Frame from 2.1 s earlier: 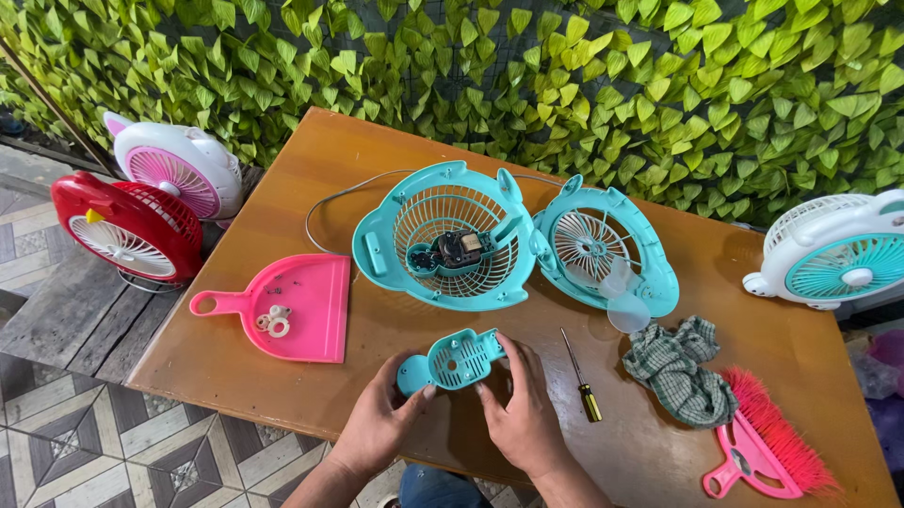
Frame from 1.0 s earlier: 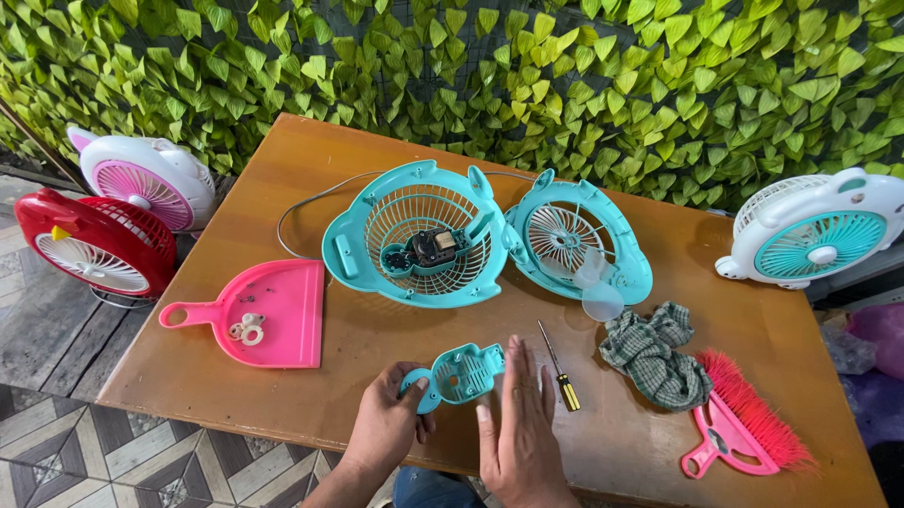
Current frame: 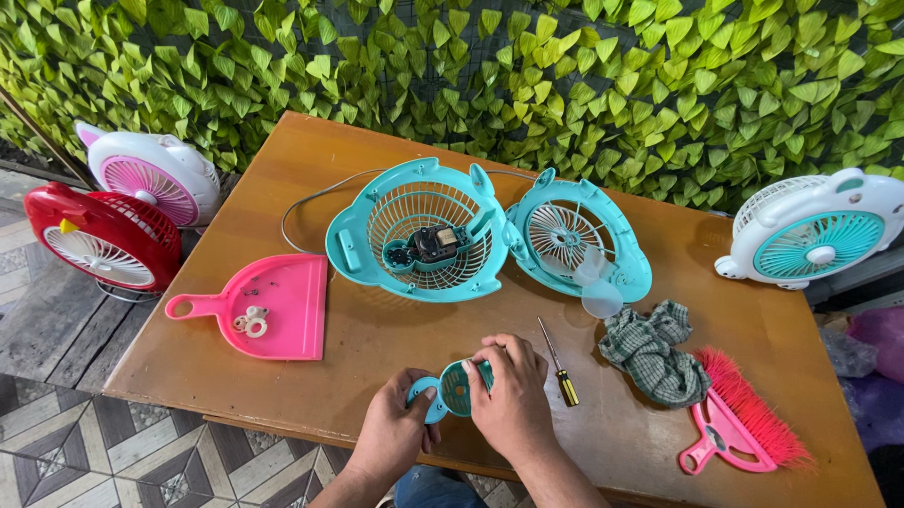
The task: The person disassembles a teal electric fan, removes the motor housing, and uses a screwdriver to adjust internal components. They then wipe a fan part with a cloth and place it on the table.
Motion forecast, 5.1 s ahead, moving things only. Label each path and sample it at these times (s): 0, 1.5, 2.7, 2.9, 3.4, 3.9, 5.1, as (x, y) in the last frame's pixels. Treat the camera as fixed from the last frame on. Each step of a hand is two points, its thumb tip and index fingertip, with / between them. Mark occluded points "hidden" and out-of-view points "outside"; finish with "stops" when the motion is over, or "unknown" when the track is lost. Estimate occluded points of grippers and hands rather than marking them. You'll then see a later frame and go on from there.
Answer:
small teal slotted motor cover: (452, 389) (451, 394) (450, 394) (451, 393) (454, 393) (454, 394) (464, 375)
right hand: (468, 370)/(479, 364) (465, 380)/(475, 371) (467, 377)/(476, 374) (467, 377)/(476, 374) (466, 379)/(474, 373) (469, 380)/(475, 375) (501, 384)/(480, 386)

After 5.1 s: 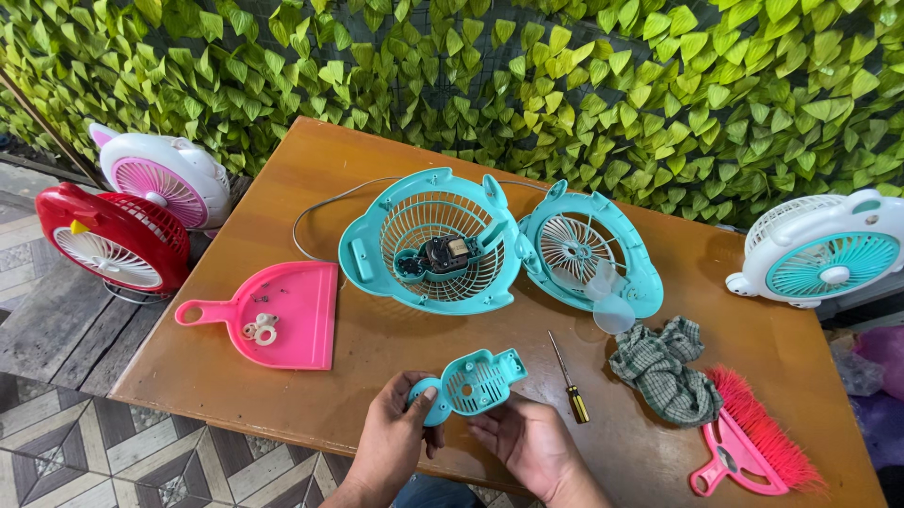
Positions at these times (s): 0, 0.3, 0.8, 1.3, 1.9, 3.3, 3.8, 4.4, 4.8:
small teal slotted motor cover: (470, 384) (470, 383) (477, 379) (481, 386) (425, 379) (427, 372) (448, 354) (455, 361) (447, 368)
thin metal shaft: hidden hidden hidden hidden (538, 375) (291, 267) stops
left hand: (432, 388)/(439, 391) (430, 389)/(438, 392) (434, 386)/(446, 390) (436, 387)/(445, 388) (390, 379)/(394, 381) (390, 378)/(391, 382) (408, 395)/(418, 369) (384, 380)/(386, 344) (386, 378)/(390, 341)
right hand: (507, 393)/(486, 394) (492, 397)/(482, 397) (506, 392)/(494, 393) (498, 369)/(487, 380) (549, 347)/(542, 351) (539, 423)/(532, 404) (557, 458)/(551, 427) (537, 412)/(539, 383) (473, 386)/(453, 337)

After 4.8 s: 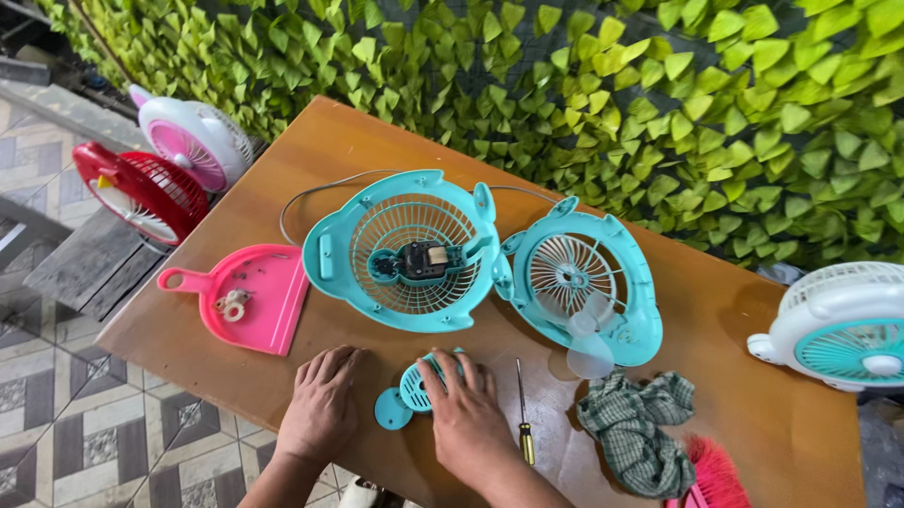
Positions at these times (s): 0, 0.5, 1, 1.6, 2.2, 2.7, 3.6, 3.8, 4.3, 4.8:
small teal slotted motor cover: (417, 388) (580, 337) (602, 299) stops
yellow-handled screwdriver: (524, 419) (524, 419) (524, 419) (524, 419) (549, 418) (555, 415) (570, 435) (590, 433) (612, 342) (419, 264)
teal fan housing with motor: (407, 254) (407, 254) (407, 254) (407, 254) (417, 263) (407, 318) (414, 308) (406, 303) (397, 298) (393, 297)
left hand: (350, 388)/(360, 350) (357, 384)/(360, 352) (363, 380)/(362, 351) (357, 381)/(356, 352) (397, 317)/(411, 325) (369, 386)/(380, 392) (345, 333)/(307, 293) (348, 324)/(329, 278) (351, 333)/(338, 276) (349, 336)/(361, 323)
right hand: (435, 417)/(420, 361) (558, 363)/(611, 321) (599, 314)/(643, 284) (530, 473)/(546, 457) (536, 432)/(549, 428) (541, 428)/(553, 421) (567, 445)/(572, 440) (599, 442)/(598, 440) (615, 344)/(617, 346) (425, 263)/(438, 271)

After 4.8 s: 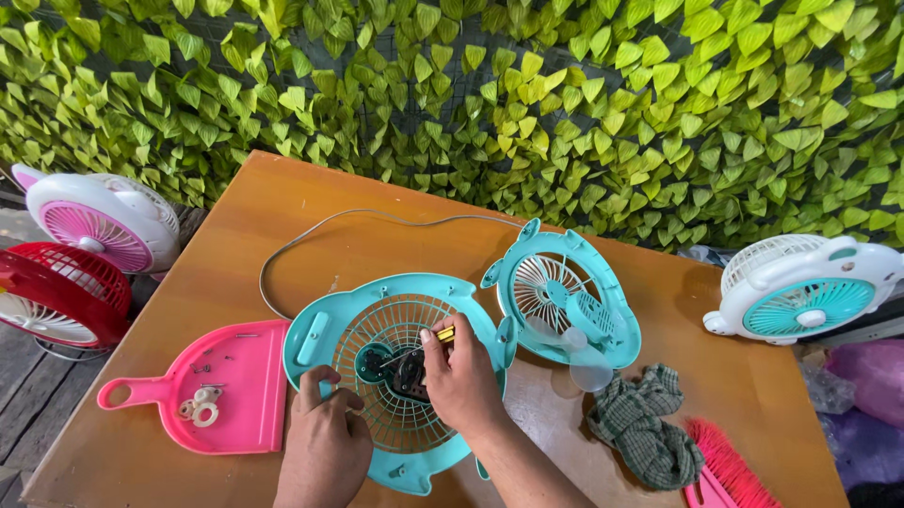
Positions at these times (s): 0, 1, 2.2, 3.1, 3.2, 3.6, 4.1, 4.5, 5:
right hand: (423, 331)/(434, 335) (402, 352)/(416, 349) (382, 369)/(377, 323) (389, 365)/(388, 343) (382, 350)/(392, 336) (376, 316)/(397, 320) (375, 316)/(397, 317) (374, 316)/(394, 318) (366, 317)/(391, 314)

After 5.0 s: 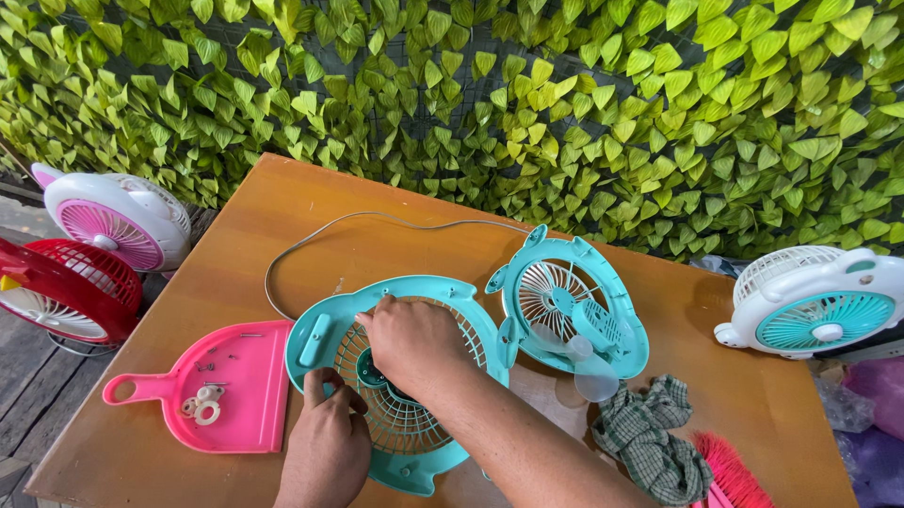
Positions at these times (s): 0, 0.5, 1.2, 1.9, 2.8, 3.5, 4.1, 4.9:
left hand: (351, 420)/(359, 407) (353, 421)/(356, 396) (347, 398)/(315, 375) (347, 405)/(313, 381) (348, 406)/(318, 386) stops
right hand: (370, 320)/(395, 318) (362, 341)/(373, 314) (371, 341)/(373, 321) (372, 344)/(372, 320) (363, 343)/(379, 333) (360, 354)/(371, 345) (366, 351)/(369, 338) (366, 335)/(375, 329)

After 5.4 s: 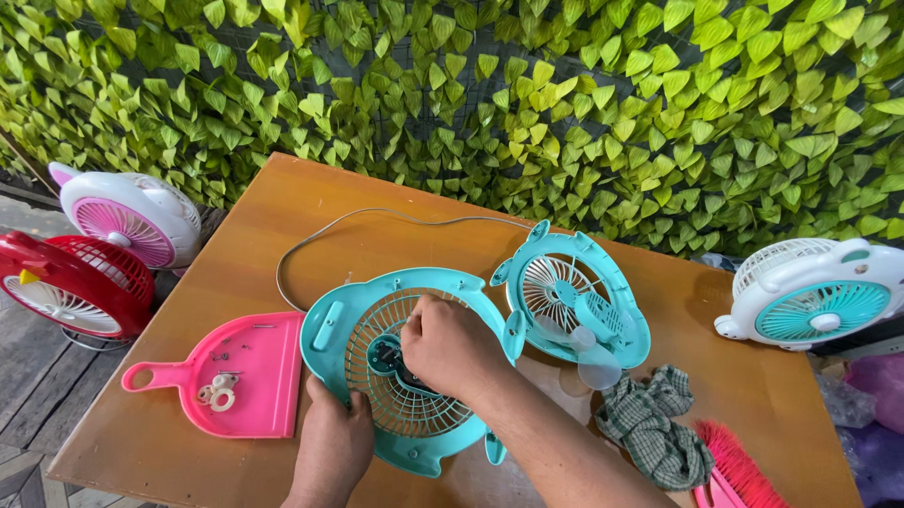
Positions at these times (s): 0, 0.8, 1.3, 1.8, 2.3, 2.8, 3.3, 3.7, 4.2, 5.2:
yellow-handled screwdriver: hidden hidden hidden hidden hidden hidden (456, 317) (493, 375) (481, 377) hidden
left hand: (356, 394)/(330, 376) (358, 396)/(332, 380) (357, 395)/(326, 376) (360, 399)/(325, 377) (358, 399)/(324, 378) (362, 398)/(326, 372) (365, 394)/(335, 376) (376, 402)/(349, 386) stops
right hand: (413, 322)/(421, 328) (417, 338)/(431, 343) (394, 355)/(401, 347) (400, 364)/(406, 352) (385, 352)/(398, 335) (395, 376)/(397, 362) (443, 317)/(444, 313) (487, 363)/(486, 374) (474, 366)/(478, 375) (421, 362)/(433, 355)

